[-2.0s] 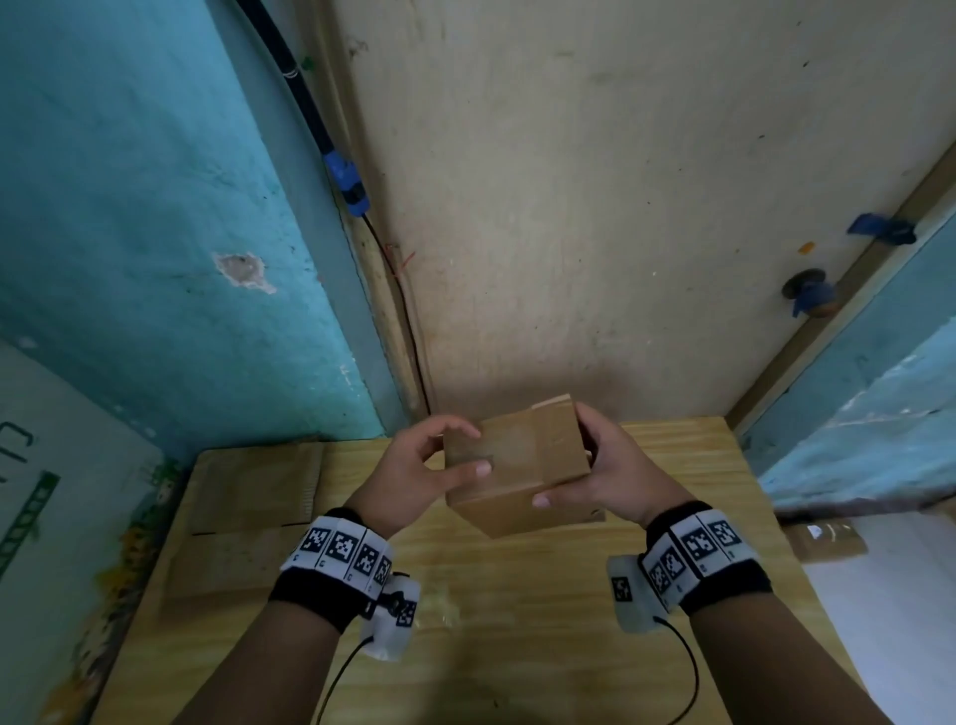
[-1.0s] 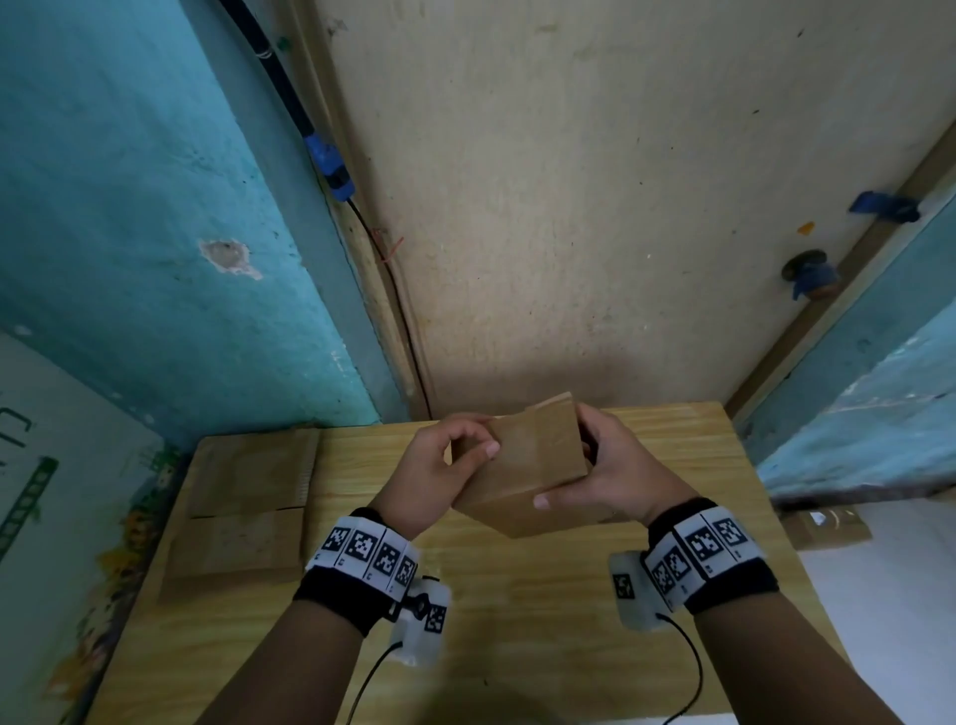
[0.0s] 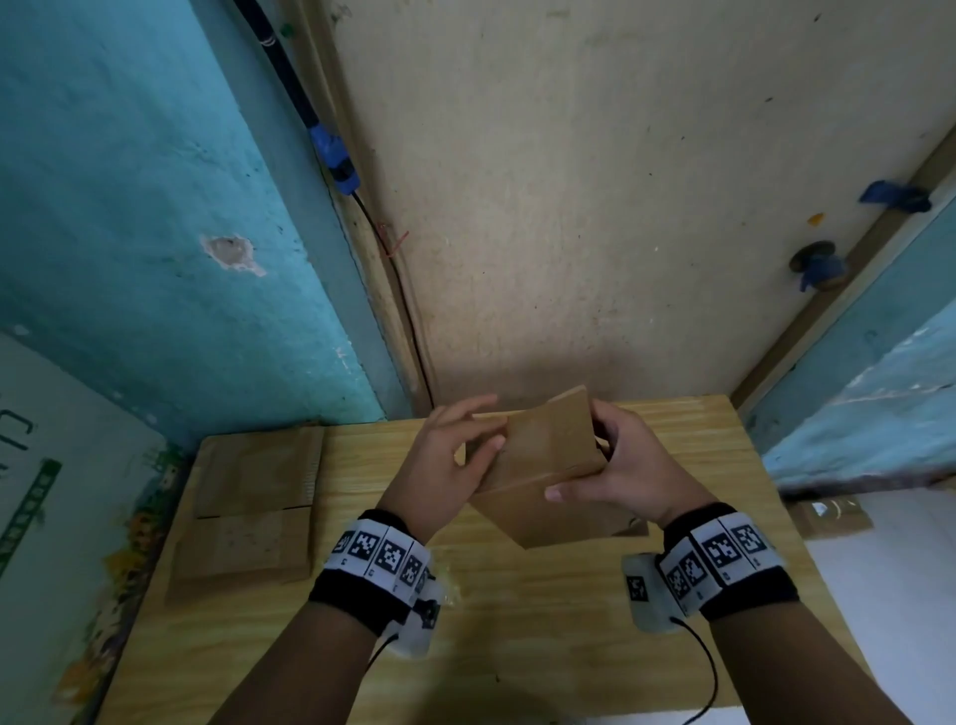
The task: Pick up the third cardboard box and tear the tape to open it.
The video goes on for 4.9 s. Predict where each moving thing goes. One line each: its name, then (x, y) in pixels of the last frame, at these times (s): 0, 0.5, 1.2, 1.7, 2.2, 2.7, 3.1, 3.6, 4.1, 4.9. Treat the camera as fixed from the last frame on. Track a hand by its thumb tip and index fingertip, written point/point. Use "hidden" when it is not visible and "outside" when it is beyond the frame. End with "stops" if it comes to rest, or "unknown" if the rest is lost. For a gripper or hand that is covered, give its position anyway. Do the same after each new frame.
small brown cardboard box: (541, 471) (545, 459) (538, 453) (532, 478) (530, 487) (555, 464) (555, 458) (524, 513) (490, 488) (496, 465)
strip of clear packing tape: hidden hidden hidden hidden hidden hidden hidden (477, 438) (468, 424) (478, 417)
left hand: (499, 439)/(512, 417) (510, 439)/(510, 427) (489, 411)/(485, 414) (482, 421)/(499, 433) (479, 447)/(477, 436) (432, 430)/(454, 404) (478, 421)/(462, 447) (493, 397)/(472, 416) (479, 386)/(440, 378) (470, 417)/(450, 413)
right hand: (550, 493)/(551, 415) (548, 483)/(550, 408) (542, 474)/(549, 402) (549, 489)/(544, 418) (531, 503)/(529, 433) (576, 463)/(564, 415) (567, 430)/(569, 406) (503, 506)/(490, 411) (476, 533)/(483, 386) (494, 478)/(503, 408)

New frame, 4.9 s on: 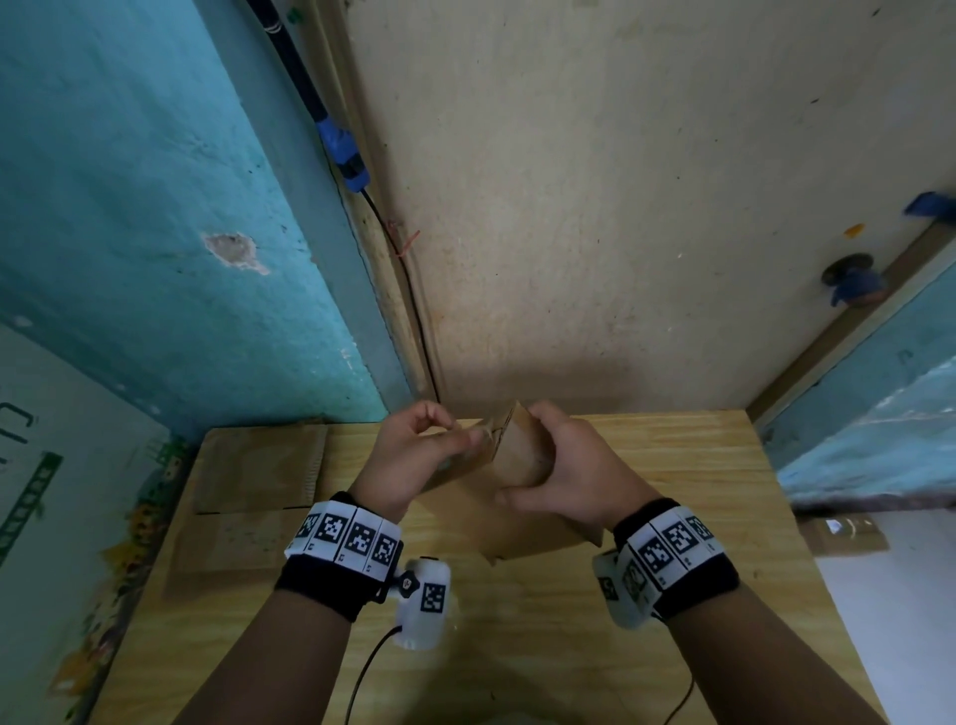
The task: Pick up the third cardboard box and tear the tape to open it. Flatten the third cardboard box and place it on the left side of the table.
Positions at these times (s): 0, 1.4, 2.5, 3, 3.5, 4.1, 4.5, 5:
small brown cardboard box: (500, 486) (556, 501) (578, 466) (548, 482) (548, 500) (498, 500) (487, 526) (476, 590)
strip of clear packing tape: (484, 433) hidden (436, 571) (439, 599) (448, 580) hidden hidden hidden
left hand: (475, 433)/(455, 428) (420, 486)/(425, 430) (404, 523)/(411, 551) (451, 599)/(418, 551) (445, 608)/(441, 543) (424, 475)/(439, 454) (443, 500)/(450, 448) (428, 623)/(459, 534)
right hand: (498, 501)/(510, 424) (595, 464)/(582, 422) (623, 440)/(598, 445) (588, 453)/(568, 457) (584, 471)/(568, 467) (539, 473)/(535, 450) (521, 513)/(541, 421) (507, 606)/(483, 513)

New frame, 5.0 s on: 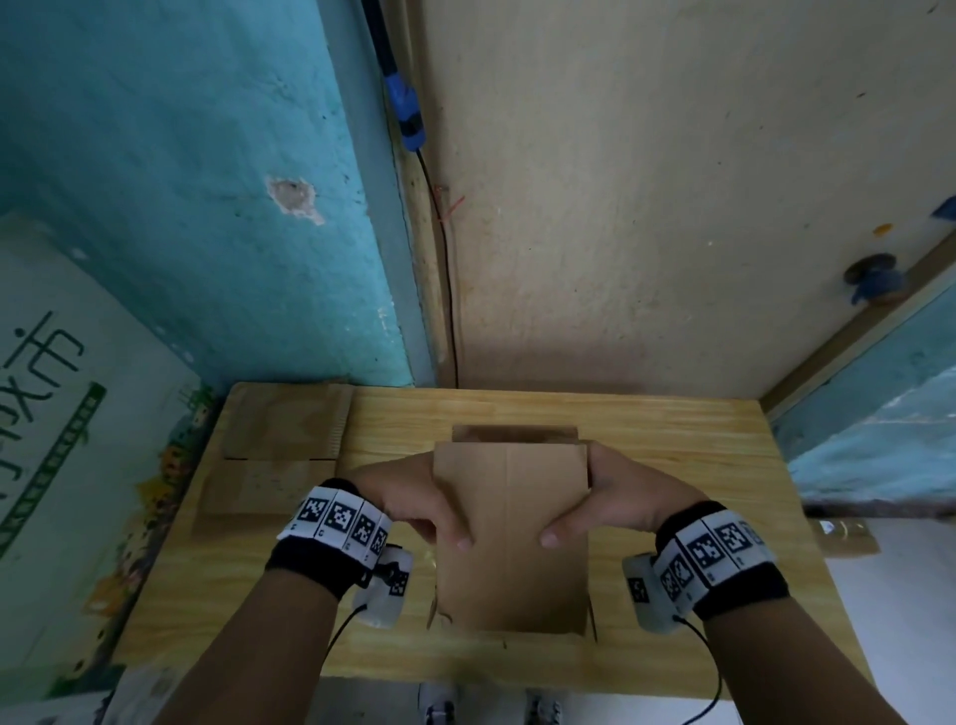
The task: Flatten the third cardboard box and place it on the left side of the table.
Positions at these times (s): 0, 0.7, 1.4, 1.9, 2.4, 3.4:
small brown cardboard box: (511, 531) (516, 450) (368, 438) (279, 456) (285, 452) (280, 446)
left hand: (468, 555)/(493, 483) (454, 438)/(452, 414) (325, 470)/(327, 470) (244, 488)/(225, 499) (271, 490)/(262, 464) (314, 472)/(285, 439)
right hand: (543, 543)/(519, 463) (575, 444)/(567, 423) (599, 431)/(598, 414) (552, 428)/(544, 419) (529, 424)/(516, 414) (570, 417)/(552, 409)

